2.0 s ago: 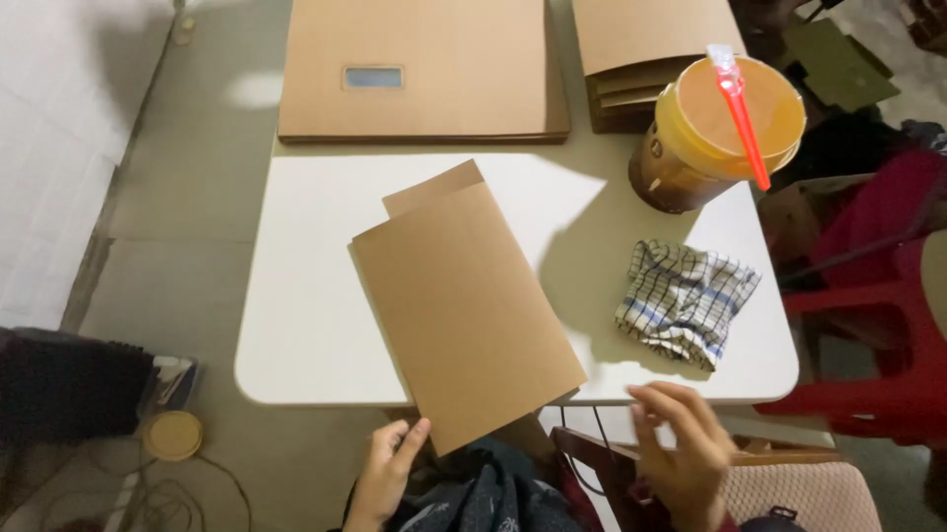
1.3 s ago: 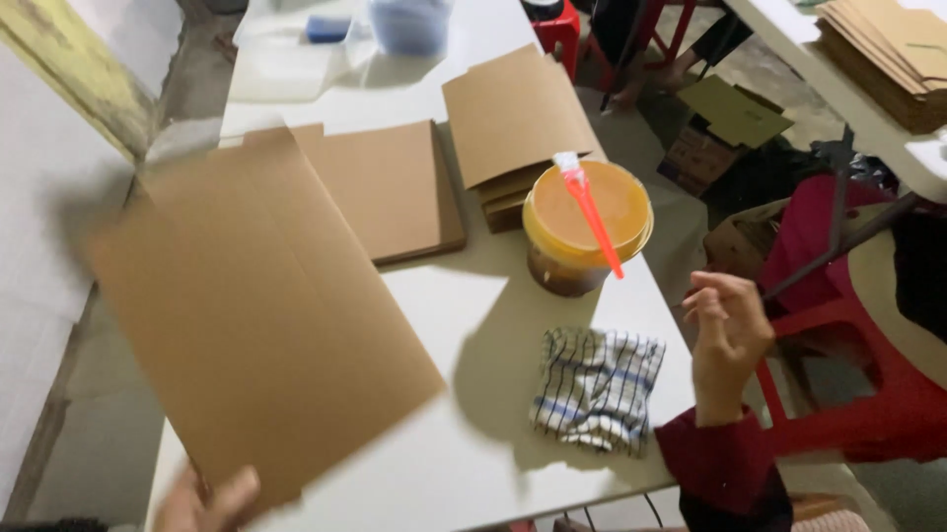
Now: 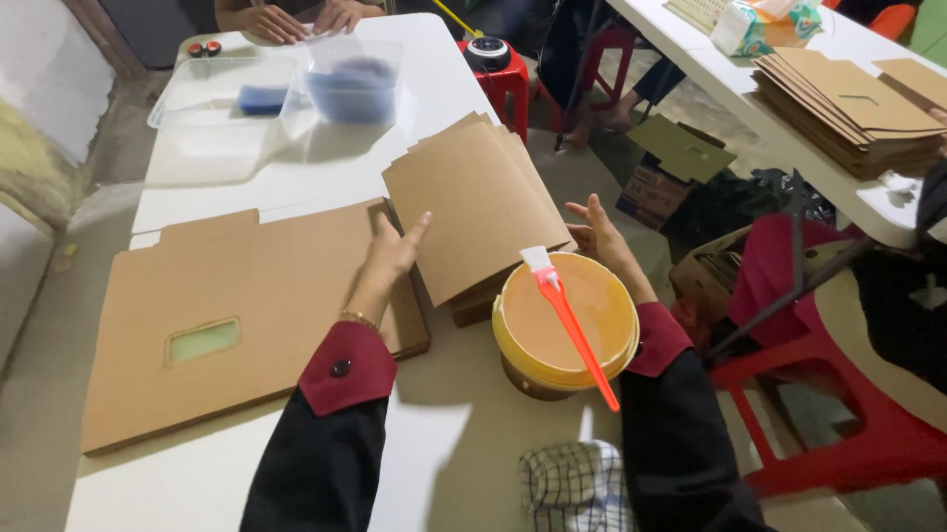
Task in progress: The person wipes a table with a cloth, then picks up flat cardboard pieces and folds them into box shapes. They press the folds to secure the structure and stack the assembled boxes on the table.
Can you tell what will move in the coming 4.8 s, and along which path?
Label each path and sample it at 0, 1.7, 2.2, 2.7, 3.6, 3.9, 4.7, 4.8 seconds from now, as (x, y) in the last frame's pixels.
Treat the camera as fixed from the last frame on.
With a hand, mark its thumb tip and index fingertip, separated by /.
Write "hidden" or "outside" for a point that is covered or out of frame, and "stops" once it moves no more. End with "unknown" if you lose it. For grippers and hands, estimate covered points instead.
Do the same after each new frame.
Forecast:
folded brown cardboard piece: (476, 207) (456, 267) stops
checkered cloth: (574, 491) (574, 491) (522, 505) outside outside outside outside outside
left hand: (432, 217)/(385, 220) outside/(91, 355) outside outside outside outside outside outside

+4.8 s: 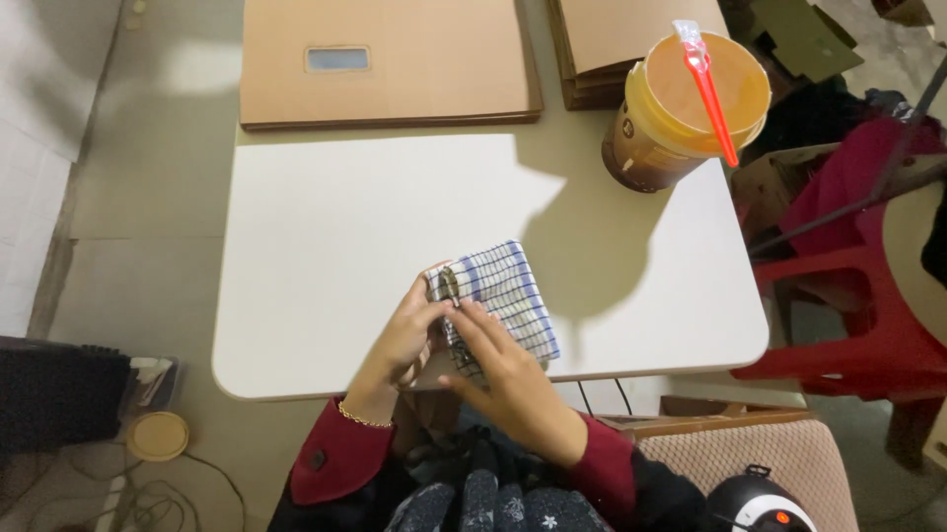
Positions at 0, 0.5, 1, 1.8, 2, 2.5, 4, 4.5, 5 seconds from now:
checkered cloth: (494, 307) (531, 280) (466, 190) (595, 305) (697, 293) (707, 288) stops
cardboard sheet with window: (385, 50) (385, 50) (385, 50) (385, 50) (385, 50) (385, 50) (385, 50) (378, 60) (373, 70)
left hand: (452, 299)/(453, 264) (315, 331)/(287, 288) (209, 347)/(202, 319) (226, 403)/(232, 391) (177, 397)/(160, 370) (326, 312)/(297, 282) unknown
right hand: (449, 369)/(455, 306) (502, 309)/(508, 262) (411, 202)/(442, 153) (549, 328)/(561, 278) (655, 294)/(678, 244) (694, 301)/(715, 266) (457, 239)/(457, 201) stops

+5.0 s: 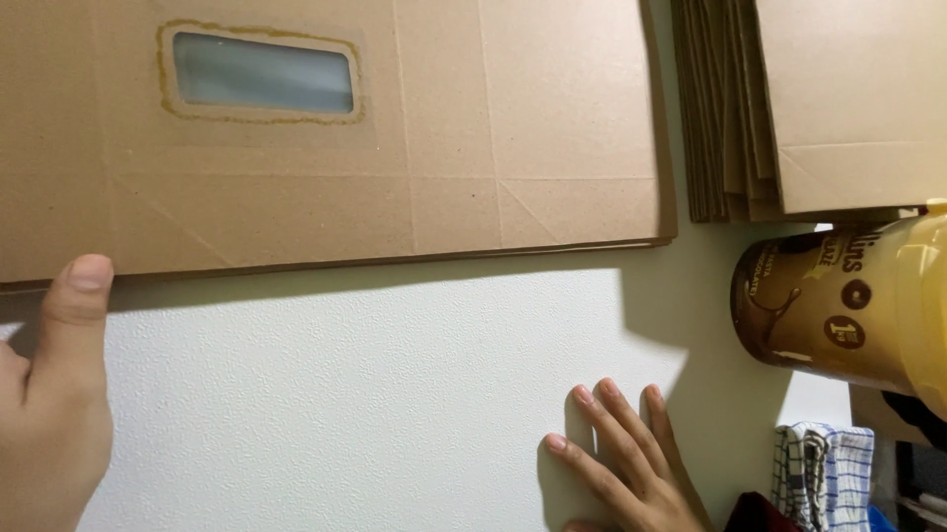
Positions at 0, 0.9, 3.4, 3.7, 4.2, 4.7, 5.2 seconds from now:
cardboard sheet with window: (363, 103) (440, 45) outside outside outside outside outside
cardboard sheet with window: hidden hidden (433, 76) (433, 76) (428, 67) (436, 65) (511, 105)
left hand: (90, 265)/(53, 410) (48, 293)/outside unknown
right hand: (565, 526)/(555, 440) outside/(593, 491) (605, 239)/(728, 179) (604, 235)/(723, 177) (592, 225)/(718, 168) (613, 232)/(735, 165) (889, 279)/(936, 152)

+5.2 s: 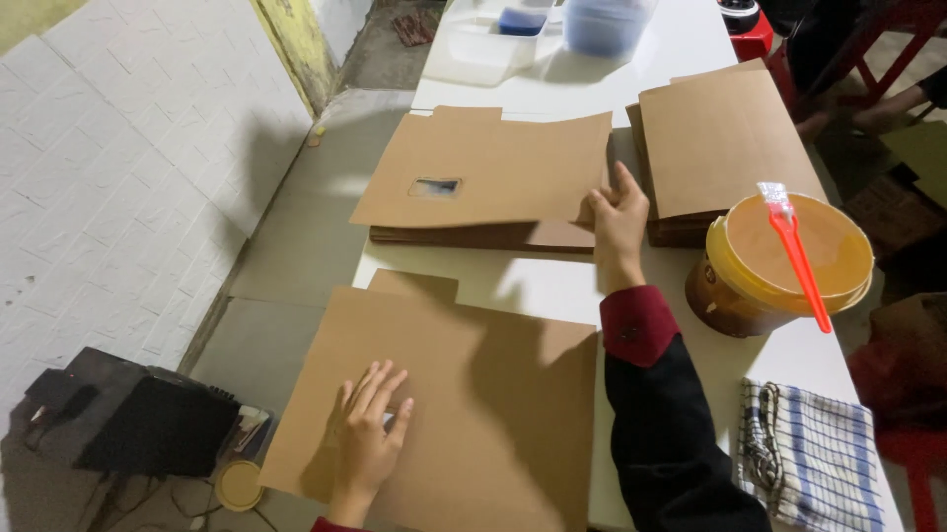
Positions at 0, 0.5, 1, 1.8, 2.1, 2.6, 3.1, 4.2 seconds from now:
cardboard sheet with window: (441, 406) (451, 467) (451, 467) (426, 463) (427, 451) (422, 466) (468, 477) (440, 476)
cardboard sheet with window: (488, 170) (432, 301) (422, 399) (432, 438) (436, 428) (442, 433) (484, 455) (450, 460)
left hand: (409, 401)/(405, 374) (473, 437)/(454, 401) (460, 492)/(459, 477) outside outside (273, 496)/(256, 467) (310, 508)/(298, 484) outside/(378, 506)
right hand: (592, 194)/(626, 164) (528, 363)/(538, 320) (577, 464)/(582, 412) (607, 513)/(595, 481) (580, 487)/(582, 473) (605, 497)/(601, 477) outside outside/(616, 521)

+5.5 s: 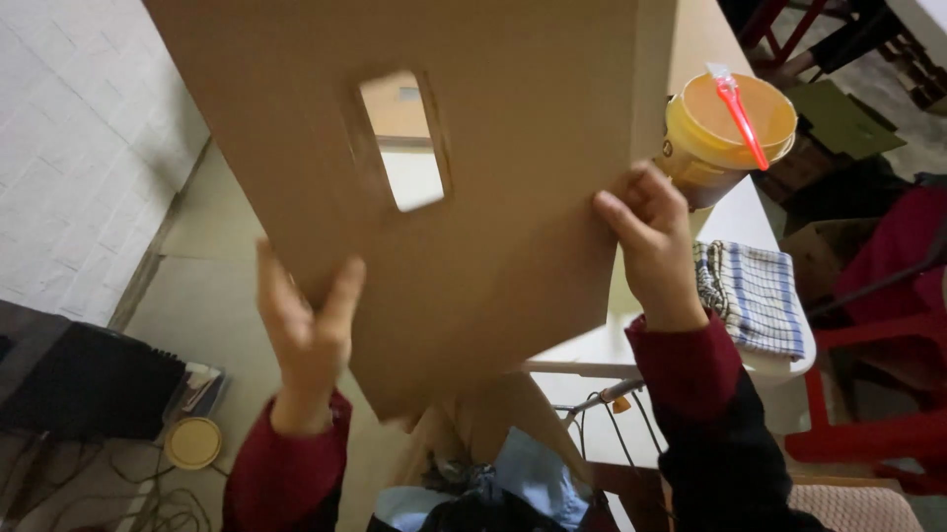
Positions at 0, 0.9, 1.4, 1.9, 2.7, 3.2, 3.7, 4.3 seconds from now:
cardboard sheet with window: hidden hidden hidden hidden (482, 264) (467, 243) (470, 234) (479, 235)
cardboard sheet with window: (444, 148) (476, 114) (469, 348) (473, 340) (461, 210) hidden hidden hidden
left hand: (364, 259)/(316, 209) (362, 207)/(349, 202) (397, 336)/(385, 332) (395, 331)/(381, 313) (392, 300)/(364, 307) (497, 294)/(490, 254) (488, 280)/(486, 233) (452, 239)/(443, 205)
right hand: (605, 199)/(611, 193) (602, 223)/(595, 220) (594, 343)/(591, 316) (564, 349)/(539, 315) (574, 298)/(589, 296) (522, 288)/(513, 253) (507, 291)/(491, 251) (424, 345)/(452, 277)

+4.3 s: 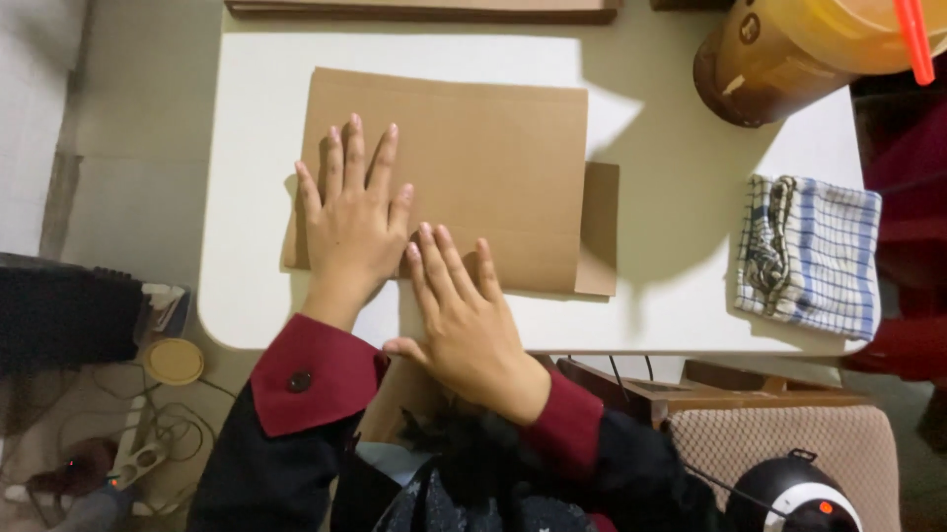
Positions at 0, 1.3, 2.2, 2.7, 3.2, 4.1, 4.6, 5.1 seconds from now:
cardboard sheet with window: (447, 183) (449, 185) (490, 204) (485, 257) (493, 245) hidden hidden hidden
cardboard sheet with window: hidden hidden hidden hidden hidden (419, 361) (450, 351) (490, 276)
left hand: (408, 189)/(393, 132) (530, 242)/(485, 173) (424, 203)/(412, 141) (539, 305)/(520, 217) (536, 295)/(527, 217) (182, 353)/(195, 321) (244, 226)/(290, 200) (484, 513)/(482, 408)
right hand: (379, 350)/(411, 251) (498, 365)/(543, 277) (509, 390)/(545, 310) (524, 408)/(521, 401) (595, 363)/(624, 309) (663, 354)/(702, 280) (617, 305)/(659, 189) (629, 284)/(626, 284)

